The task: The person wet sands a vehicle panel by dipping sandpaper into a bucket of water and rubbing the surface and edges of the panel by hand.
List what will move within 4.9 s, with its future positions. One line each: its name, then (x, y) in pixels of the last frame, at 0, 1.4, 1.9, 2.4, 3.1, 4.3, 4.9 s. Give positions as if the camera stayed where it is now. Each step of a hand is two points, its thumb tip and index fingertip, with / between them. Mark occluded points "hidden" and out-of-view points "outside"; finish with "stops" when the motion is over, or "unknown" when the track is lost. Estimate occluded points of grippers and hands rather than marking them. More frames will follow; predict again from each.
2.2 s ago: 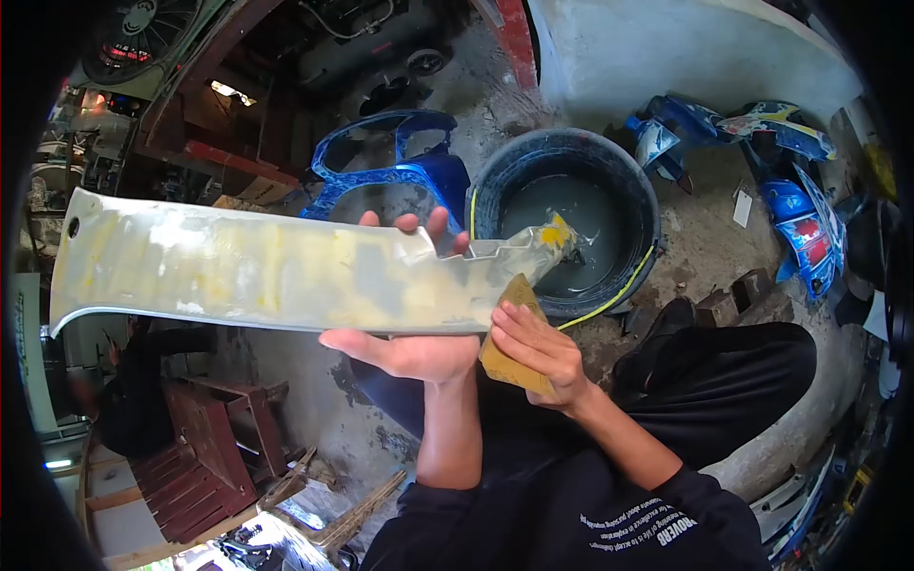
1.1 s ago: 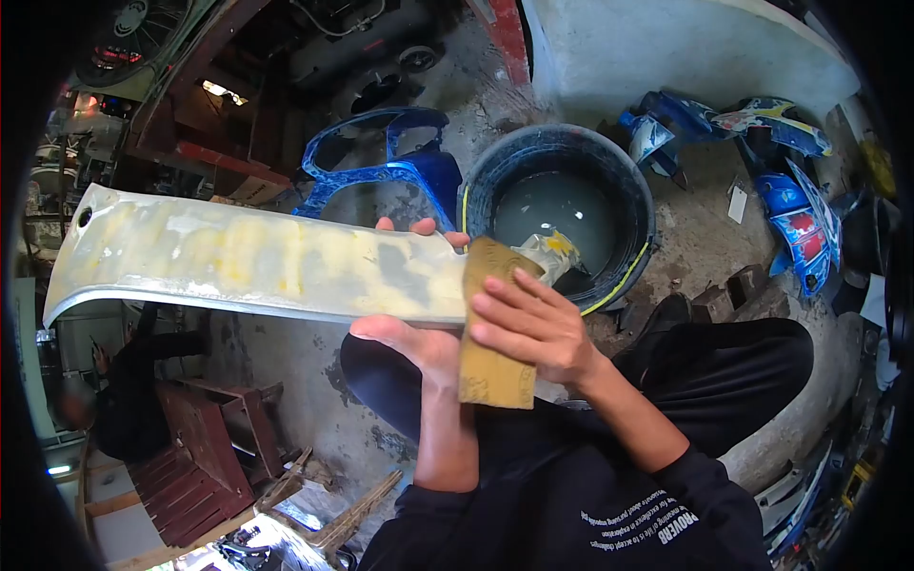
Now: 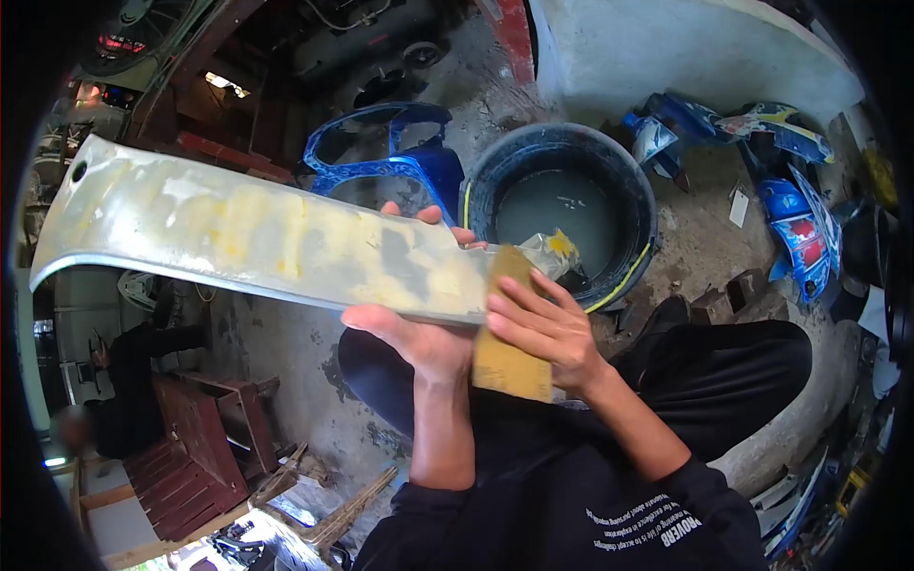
folded sandpaper sheet: (511, 325) (509, 325) (498, 321) (525, 326) (529, 333) (507, 319) (532, 337)

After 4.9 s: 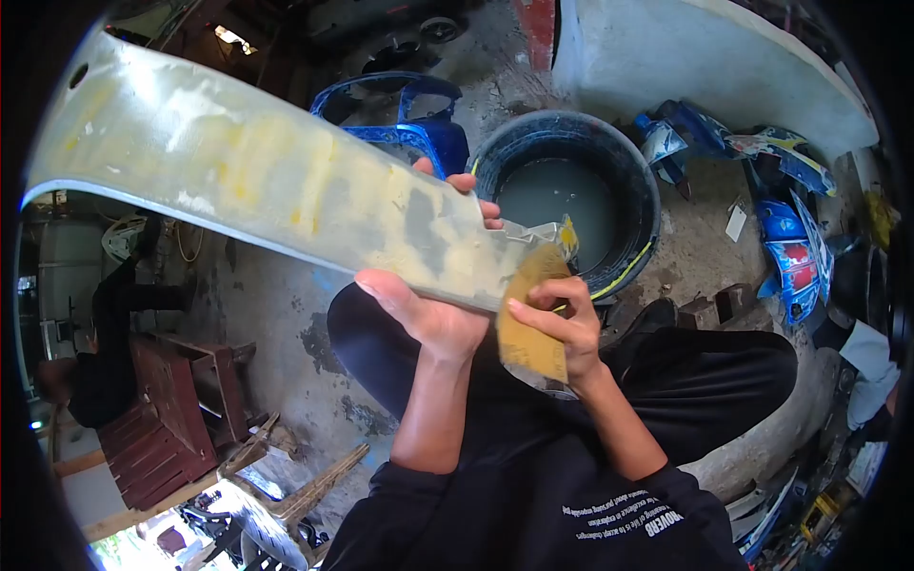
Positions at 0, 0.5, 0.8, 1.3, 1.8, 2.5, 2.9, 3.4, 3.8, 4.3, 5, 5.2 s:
long grey and yellow vehicle panel: (314, 193) (324, 183) (314, 185) (325, 180) (320, 181) (297, 185) (292, 183) (296, 203) (302, 201) (320, 216) (322, 223) (320, 239)
folded sandpaper sheet: (536, 318) (538, 313) (537, 319) (519, 300) (507, 285) (551, 273) (551, 262) (575, 257) (538, 277) (561, 264) (545, 264) (540, 272)
left hand: (329, 290)/(423, 167) (338, 287)/(430, 162) (332, 284)/(426, 162) (340, 286)/(433, 161) (339, 288)/(424, 158) (338, 300)/(425, 168) (335, 296)/(422, 170) (337, 291)/(412, 171) (430, 255)/(420, 179) (394, 254)/(403, 182) (380, 260)/(393, 181) (377, 273)/(381, 190)
right hand: (505, 337)/(502, 306) (507, 343)/(511, 302) (502, 343)/(505, 304) (496, 333)/(495, 295) (488, 327)/(488, 281) (526, 315)/(526, 276) (528, 307)/(525, 271) (556, 276)/(554, 249) (527, 293)/(521, 257) (536, 280)/(531, 247) (525, 283)/(520, 255) (527, 286)/(524, 254)

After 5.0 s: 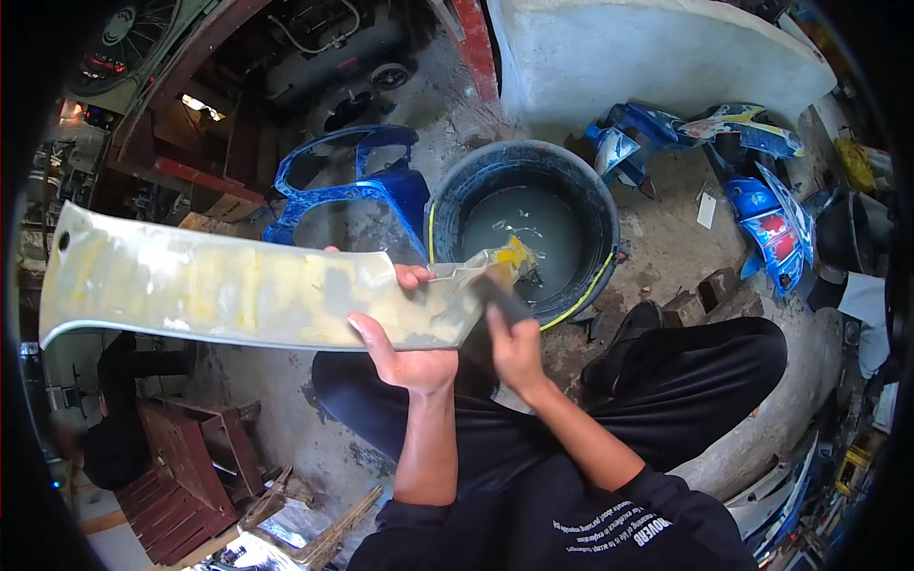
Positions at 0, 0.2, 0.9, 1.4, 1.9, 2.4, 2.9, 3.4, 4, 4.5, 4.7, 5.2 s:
long grey and yellow vehicle panel: (286, 297) (286, 311) (299, 332) (287, 319) (273, 298) (277, 286) (277, 238) (279, 252) (285, 267) (278, 282) (278, 290) (276, 294)
folded sandpaper sheet: (501, 297) (497, 306) (483, 309) (552, 241) (530, 222) (509, 206) (447, 245) (451, 255) (471, 265) (473, 280) (502, 253) (491, 265)
left hand: (335, 324)/(341, 250) (334, 335)/(332, 260) (318, 337)/(316, 284) (324, 320)/(316, 271) (322, 307)/(314, 258) (328, 292)/(322, 251) (344, 239)/(376, 219) (336, 255)/(362, 221) (354, 276)/(361, 230) (368, 296)/(346, 235) (368, 299)/(345, 238) (366, 300)/(340, 244)
right hand: (485, 318)/(477, 292) (487, 321)/(480, 291) (472, 334)/(469, 295) (536, 252)/(523, 267) (538, 219)/(527, 217) (520, 199)/(507, 195) (455, 266)/(439, 258) (462, 282)/(443, 250) (473, 286)/(463, 254) (472, 303)/(461, 267) (495, 275)/(491, 252) (485, 289)/(479, 259)

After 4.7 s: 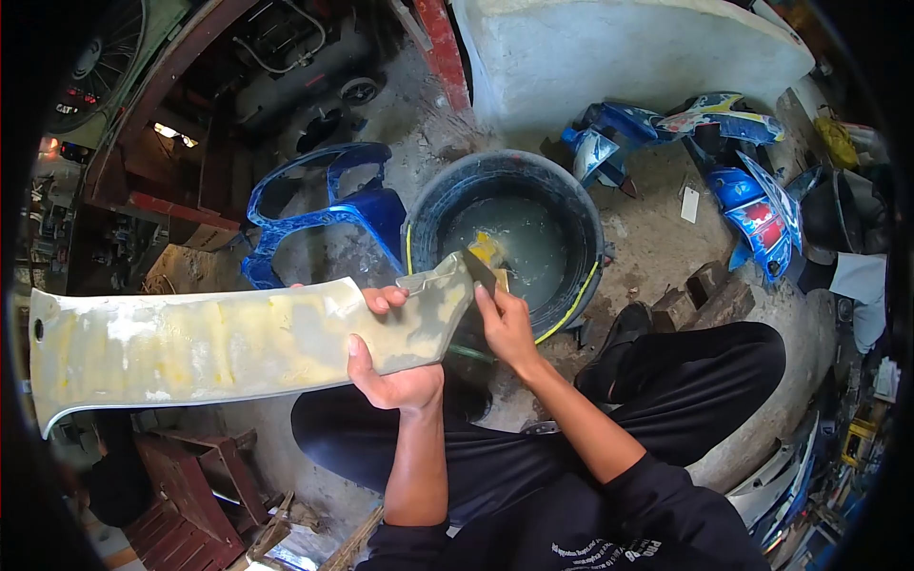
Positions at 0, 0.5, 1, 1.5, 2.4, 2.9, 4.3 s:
long grey and yellow vehicle panel: (253, 343) (252, 346) (254, 344) (252, 348) (263, 326) (268, 323) (261, 332)
folded sandpaper sheet: (483, 274) (472, 288) (455, 325) (477, 301) (472, 307) (473, 328) (467, 333)
left hand: (346, 346)/(317, 279) (344, 346)/(313, 285) (342, 348)/(318, 283) (333, 353)/(338, 296) (329, 341)/(346, 284) (328, 339)/(347, 286) (327, 346)/(340, 290)
right hand: (477, 298)/(471, 274) (468, 314)/(459, 283) (457, 349)/(438, 317) (473, 324)/(459, 294) (475, 332)/(456, 311) (479, 333)/(463, 319) (480, 343)/(463, 327)

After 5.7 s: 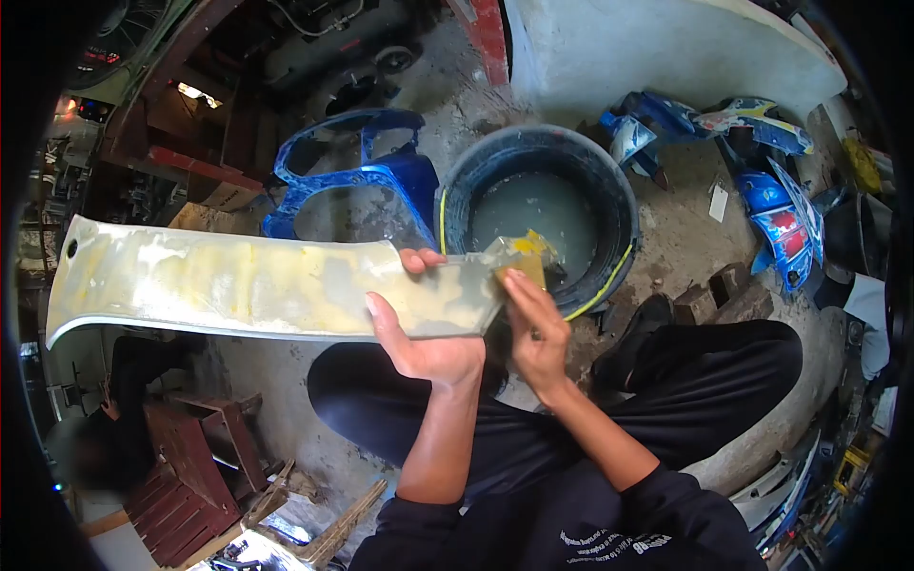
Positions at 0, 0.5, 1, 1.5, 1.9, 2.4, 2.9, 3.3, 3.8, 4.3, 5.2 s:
long grey and yellow vehicle panel: (286, 290) (301, 302) (308, 308) (308, 314) (303, 310) (298, 297) (299, 318) (315, 333) (319, 339) stops
folded sandpaper sheet: (520, 280) (503, 304) (501, 312) (513, 283) (495, 317) (536, 279) (524, 277) (519, 298) (518, 288) (497, 321) (502, 296)
left hand: (356, 299)/(379, 244) (350, 303)/(369, 260) (364, 302)/(383, 266) (365, 303)/(388, 268) (363, 307)/(382, 269) (335, 342)/(361, 256) (357, 295)/(387, 256) (362, 298)/(387, 284) (356, 309)/(378, 291) stops
right hand: (517, 310)/(507, 279) (514, 325)/(497, 290) (524, 335)/(493, 298) (524, 322)/(495, 285) (518, 340)/(486, 305) (523, 299)/(521, 265) (516, 314)/(510, 286) (518, 330)/(508, 302) (522, 328)/(503, 297) (518, 339)/(491, 310) (503, 327)/(496, 298)

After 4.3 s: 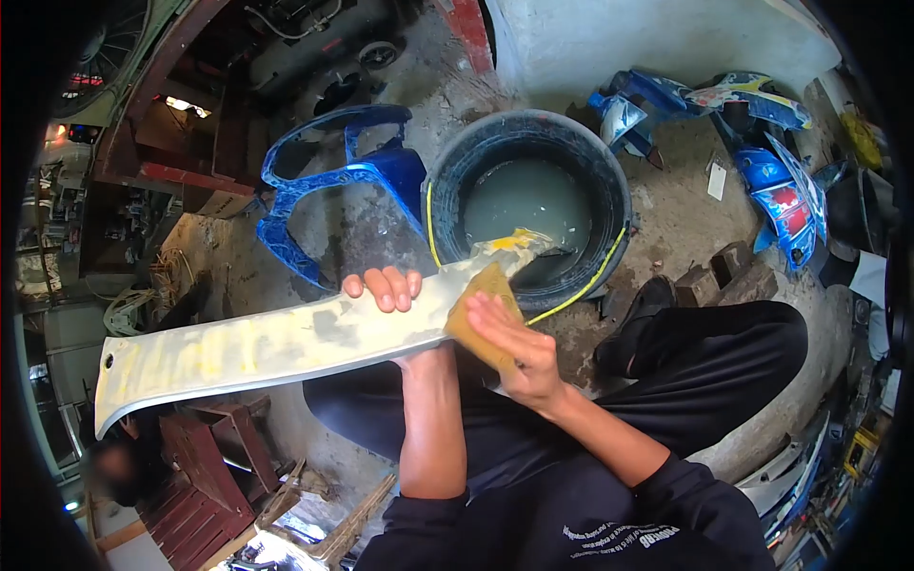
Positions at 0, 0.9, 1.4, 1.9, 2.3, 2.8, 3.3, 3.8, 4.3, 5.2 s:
folded sandpaper sheet: (483, 314) (487, 289) (499, 279) (524, 233) (507, 237) (507, 238) (505, 241) (521, 224) (497, 241) (495, 242)
left hand: (337, 308)/(356, 292) (335, 313)/(355, 295) (332, 315)/(353, 296) (327, 317)/(351, 297) stops
right hand: (506, 332)/(475, 304) (490, 320)/(480, 291) (494, 303)/(488, 284) (512, 252)/(515, 285) (503, 255)/(508, 286) (503, 251)/(510, 288) (504, 253)/(516, 291) (511, 239)/(513, 277) (503, 250)/(507, 288) (496, 252)/(500, 283)

